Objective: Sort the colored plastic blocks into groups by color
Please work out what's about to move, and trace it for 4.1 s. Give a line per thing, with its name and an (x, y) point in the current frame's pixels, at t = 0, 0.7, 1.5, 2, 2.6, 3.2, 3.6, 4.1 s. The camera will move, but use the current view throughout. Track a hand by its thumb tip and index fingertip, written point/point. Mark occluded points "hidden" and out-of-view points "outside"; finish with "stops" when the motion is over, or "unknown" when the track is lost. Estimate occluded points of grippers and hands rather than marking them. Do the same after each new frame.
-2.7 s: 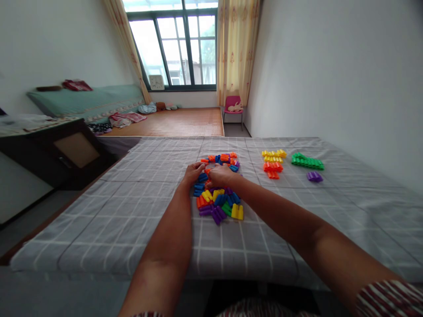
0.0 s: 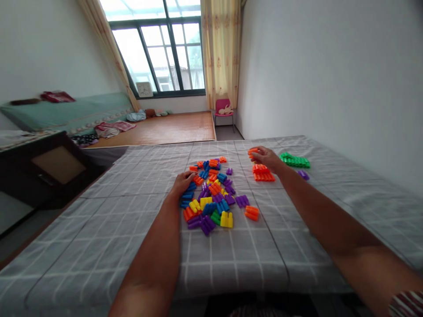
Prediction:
orange plastic block: (254, 152) (272, 169) hidden hidden hidden hidden hidden hidden
orange plastic block: (223, 159) (223, 159) (222, 160) (250, 154) (277, 166) (275, 170) stops
right hand: (252, 154)/(252, 153) (273, 173)/(272, 164) (225, 162)/(220, 156) (250, 159)/(249, 151) (274, 172)/(269, 164) (271, 163)/(270, 159) (219, 174)/(218, 173) (209, 174)/(208, 171)

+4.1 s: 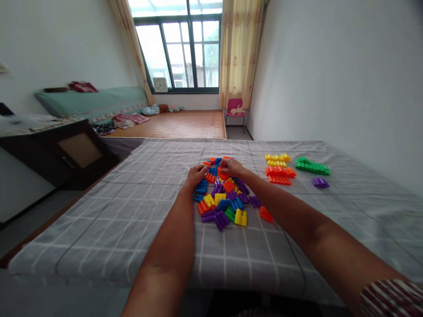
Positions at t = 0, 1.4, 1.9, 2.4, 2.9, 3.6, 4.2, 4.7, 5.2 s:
orange plastic block: hidden (251, 171) (255, 178) (299, 180) (295, 183) stops
left hand: (208, 167)/(210, 168) (211, 168)/(211, 169) (211, 169)/(211, 169) (211, 169)/(211, 169) (209, 168)/(210, 169) (207, 165)/(209, 167) (208, 166)/(209, 167) (206, 165)/(208, 166) (201, 162)/(203, 163)
right hand: (222, 170)/(221, 168) (251, 174)/(247, 172) (252, 184)/(246, 175) (297, 184)/(293, 178) (280, 177)/(281, 176) (217, 171)/(213, 171) (223, 178)/(217, 173) (220, 183)/(219, 180) unknown

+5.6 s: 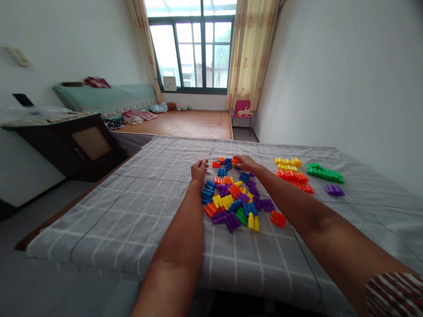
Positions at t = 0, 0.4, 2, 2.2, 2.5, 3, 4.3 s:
orange plastic block: (236, 161) (240, 160) (310, 177) (305, 177) hidden hidden hidden
right hand: (234, 164)/(232, 160) (235, 158)/(237, 161) (315, 174)/(307, 173) (309, 176)/(301, 174) (302, 176)/(298, 174) (302, 187)/(298, 181) (218, 165)/(215, 163)

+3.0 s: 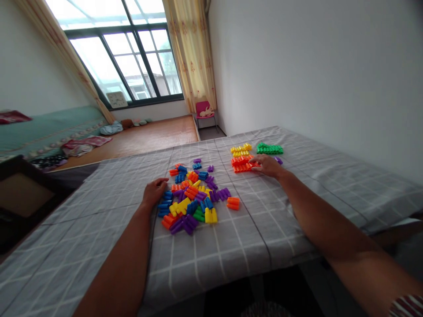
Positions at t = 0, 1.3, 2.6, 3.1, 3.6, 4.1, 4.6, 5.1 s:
orange plastic block: (174, 173) (172, 174) (245, 160) hidden hidden hidden hidden hidden
orange plastic block: (178, 166) (178, 166) (178, 166) (178, 166) (178, 166) (181, 158) (238, 157) (239, 164)
right hand: (253, 169)/(249, 165) (177, 174)/(174, 172) (245, 161)/(241, 160) (244, 168)/(243, 169) (188, 170)/(186, 167) (174, 164)/(177, 160) (234, 161)/(235, 156) (236, 170)/(237, 163)

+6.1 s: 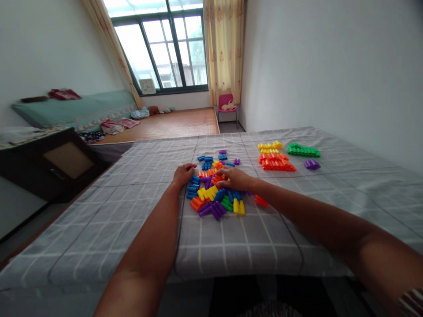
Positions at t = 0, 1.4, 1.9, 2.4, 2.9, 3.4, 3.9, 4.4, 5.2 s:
orange plastic block: (217, 180) (288, 175) stops
orange plastic block: (261, 202) (261, 202) (261, 202) (261, 202) (261, 202) (277, 160) (281, 159) hidden hidden
right hand: (218, 185)/(216, 178) (290, 181)/(296, 177) (287, 179)/(292, 177) (287, 179)/(292, 176) (269, 198)/(264, 191) (280, 165)/(276, 161) (274, 159)/(277, 157) (260, 162)/(258, 161) (217, 171)/(213, 166)

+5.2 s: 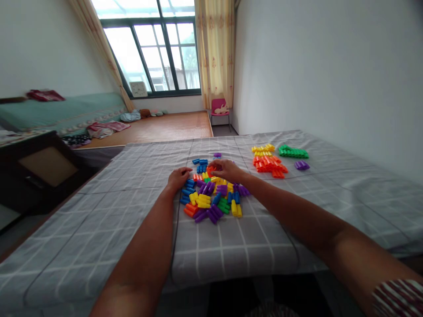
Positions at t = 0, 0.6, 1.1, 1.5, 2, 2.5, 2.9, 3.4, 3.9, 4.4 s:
orange plastic block: (211, 171) (275, 157) hidden hidden hidden hidden hidden hidden hidden hidden
purple plastic block: (244, 190) (244, 190) (244, 190) (246, 188) (247, 169) (315, 167) (310, 167) (309, 163) (308, 166) (305, 166)
right hand: (212, 173)/(209, 169) (276, 155)/(274, 152) (245, 165)/(243, 166) (251, 195)/(244, 187) (249, 173)/(244, 168) (313, 160)/(320, 163) (312, 157)/(314, 164) (299, 163)/(302, 161) (304, 169)/(306, 165) (310, 154)/(305, 147)

